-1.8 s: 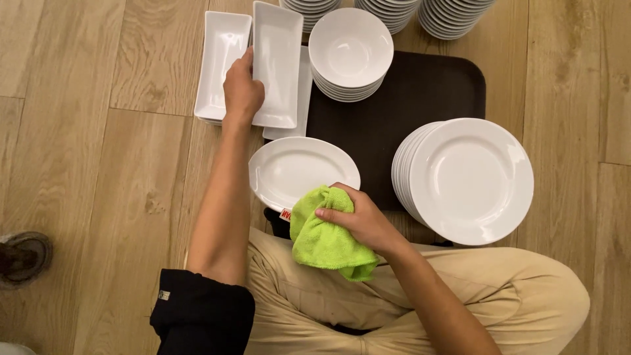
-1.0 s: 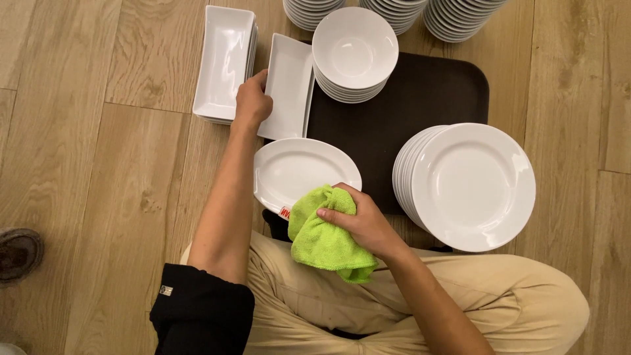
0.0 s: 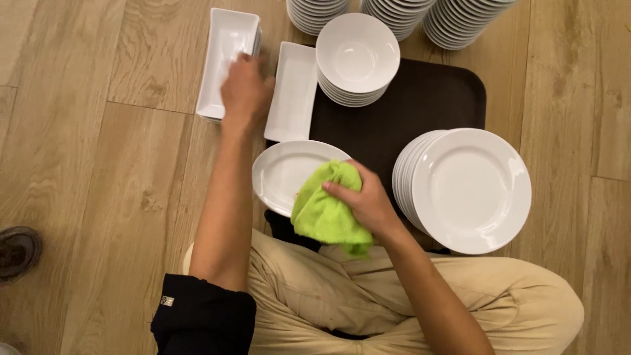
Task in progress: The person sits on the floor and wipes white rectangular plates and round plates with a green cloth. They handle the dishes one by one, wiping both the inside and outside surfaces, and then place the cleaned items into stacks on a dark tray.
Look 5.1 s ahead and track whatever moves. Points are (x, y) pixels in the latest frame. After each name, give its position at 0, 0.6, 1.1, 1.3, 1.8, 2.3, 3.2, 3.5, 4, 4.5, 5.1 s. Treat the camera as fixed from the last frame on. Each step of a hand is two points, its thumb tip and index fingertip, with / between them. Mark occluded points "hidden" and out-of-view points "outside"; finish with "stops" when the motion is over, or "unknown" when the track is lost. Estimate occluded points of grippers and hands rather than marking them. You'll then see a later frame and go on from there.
green cloth: (326, 209) (270, 173) (360, 129) (468, 170) (469, 189) (446, 192) (510, 198) (496, 212) (453, 209) (409, 187) (375, 201)
white rectangular plate: (226, 59) (233, 57) (328, 52) (454, 114) (411, 193) (419, 201) (479, 233) (469, 246) (436, 215) (406, 185) (370, 171)
left hand: (265, 77)/(265, 69) (256, 99)/(203, 73) (338, 122)/(271, 64) (425, 199)/(382, 118) (392, 159)/(432, 164) (405, 170)/(442, 175) (462, 192)/(521, 190) (460, 212)/(519, 206) (418, 174)/(486, 171) (372, 147)/(440, 149) (329, 144)/(400, 144)
right hand: (323, 184)/(329, 178) (252, 132)/(263, 130) (383, 86)/(370, 80) (467, 114)/(468, 105) (430, 176)/(454, 198) (437, 214)/(456, 170) (496, 200)/(538, 175) (482, 217)/(522, 189) (413, 235)/(439, 196) (388, 217)/(401, 181) (363, 227)/(367, 190)

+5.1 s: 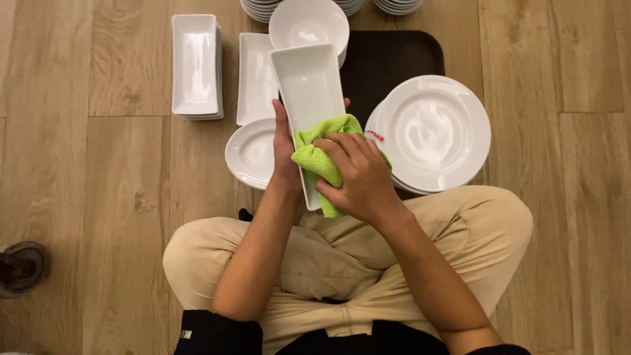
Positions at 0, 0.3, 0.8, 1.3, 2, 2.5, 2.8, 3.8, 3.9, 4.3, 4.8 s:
green cloth: (323, 150) (327, 124) (322, 159) (318, 154) (313, 138) (322, 161) (324, 193) (320, 208) (330, 202) (320, 133) (321, 195)
white rectangular plate: (315, 124) (328, 135) (299, 122) (336, 143) (311, 129) (305, 128) (306, 123) (299, 124) (300, 127) (307, 137) (293, 122)
left hand: (271, 103)/(336, 94) (286, 105)/(341, 100) (261, 103)/(317, 91) (287, 102)/(344, 98) (274, 96)/(330, 88) (270, 100)/(319, 87) (273, 99)/(321, 95) (261, 101)/(310, 93) (266, 101)/(318, 93) (272, 102)/(320, 90) (255, 97)/(299, 83)
right hand: (318, 177)/(313, 140) (324, 148)/(328, 111) (308, 194)/(299, 162) (317, 130)/(319, 92) (315, 129)/(310, 90) (316, 159)/(312, 127) (323, 201)/(324, 175) (323, 226)/(302, 203) (328, 201)/(315, 172) (314, 127)/(307, 86) (329, 199)/(324, 173)

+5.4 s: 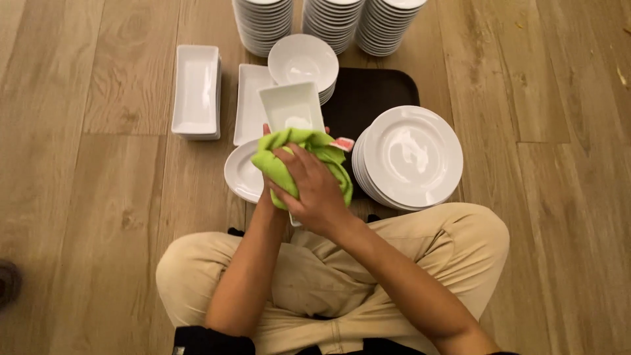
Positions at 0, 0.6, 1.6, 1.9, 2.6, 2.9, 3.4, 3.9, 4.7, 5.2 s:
green cloth: (286, 163) (320, 212) (320, 210) (298, 110) (309, 190) (319, 166) (310, 187) (351, 190) (371, 134) (346, 181)
white rectangular plate: (298, 148) (292, 142) (299, 144) (305, 152) (288, 142) (300, 134) (289, 137) (302, 142) (327, 158) (288, 138)
left hand: (271, 128)/(309, 121) (259, 117)/(301, 110) (267, 123)/(308, 116) (270, 120)/(312, 111) (257, 119)/(301, 112) (280, 123)/(311, 110) (277, 128)/(285, 118) (280, 120)/(290, 114) (338, 154)/(328, 141) (271, 120)/(269, 118)
right hand: (270, 186)/(274, 150) (330, 225)/(314, 197) (343, 227)/(308, 212) (304, 129)/(288, 85) (320, 214)/(319, 191) (328, 148)/(330, 109) (301, 197)/(312, 153) (335, 179)/(342, 153) (357, 122)/(378, 98) (329, 172)/(330, 146)

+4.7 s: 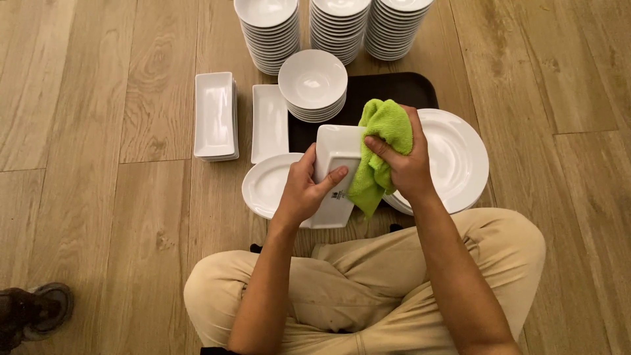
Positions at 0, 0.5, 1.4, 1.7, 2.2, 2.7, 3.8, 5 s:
green cloth: (380, 148) (359, 196) (353, 185) (332, 195) (329, 176) (317, 177) (326, 174) (314, 184)
white rectangular plate: (336, 176) (298, 158) (279, 164) (275, 166) (315, 164) (291, 166) (297, 169) (267, 166)
left hand: (348, 171)/(337, 158) (280, 142)/(278, 139) (221, 158)/(267, 119) (217, 164)/(261, 124) (276, 168)/(316, 139) (250, 152)/(299, 120) (262, 151)/(308, 124) (231, 167)/(254, 137)
right hand: (364, 138)/(384, 112) (340, 189)/(341, 162) (348, 186)/(366, 159) (316, 244)/(317, 207) (302, 184)/(307, 146) (294, 220)/(287, 200) (320, 143)/(319, 116) (307, 224)/(298, 196)

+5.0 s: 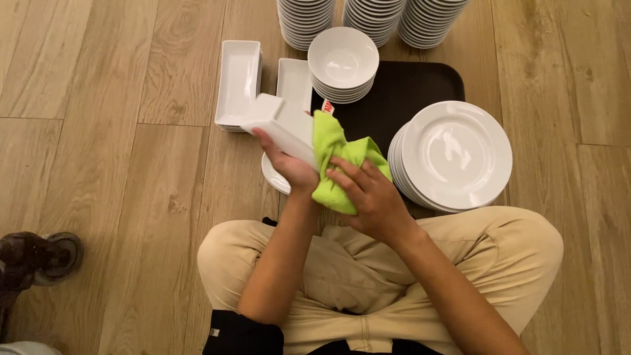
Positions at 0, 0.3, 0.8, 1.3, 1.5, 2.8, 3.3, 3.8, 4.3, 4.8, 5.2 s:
green cloth: (340, 160) (339, 166) (364, 178) (346, 195) (344, 197) (335, 201) (335, 201) (334, 202) (348, 192) (365, 144) (352, 133)
white rectangular plate: (296, 136) (280, 139) (336, 95) (290, 69) (275, 54) (286, 89) (290, 94) stops
left hand: (261, 132)/(285, 105) (230, 129)/(266, 116) (328, 121)/(321, 114) (275, 89)/(272, 84) (259, 66)/(249, 80) (261, 100)/(261, 100) (274, 102)/(271, 99) (275, 109)/(272, 105) (277, 108)/(274, 111) stops
right hand: (328, 200)/(324, 170) (341, 180)/(346, 157) (363, 150)/(376, 145) (340, 176)/(348, 166) (343, 181)/(348, 171) (339, 186)/(341, 174) (334, 186)/(341, 174) (333, 186)/(339, 173) (347, 176)/(354, 163) (382, 87)/(364, 107) (353, 103)/(354, 107)

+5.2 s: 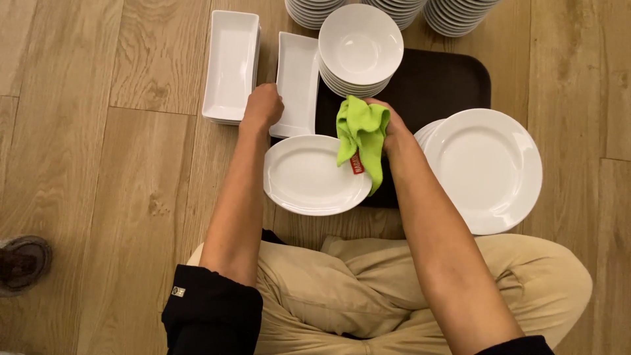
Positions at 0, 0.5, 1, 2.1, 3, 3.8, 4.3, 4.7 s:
green cloth: (362, 136) (357, 131) (360, 130) (347, 135) (338, 130) (335, 123) (336, 125) (340, 129)
left hand: (278, 98)/(273, 99) (278, 101)/(273, 100) (277, 104)/(271, 99) (279, 105)/(273, 94) (267, 122)/(265, 124) (272, 122)/(273, 119) (274, 125)/(272, 120) (280, 136)/(276, 125)
right hand: (366, 103)/(366, 106) (366, 103)/(372, 105) (372, 103)/(373, 104) (337, 118)/(332, 108) (321, 116)/(312, 104) (324, 110)/(316, 94) (328, 119)/(322, 112) (332, 110)/(328, 125)

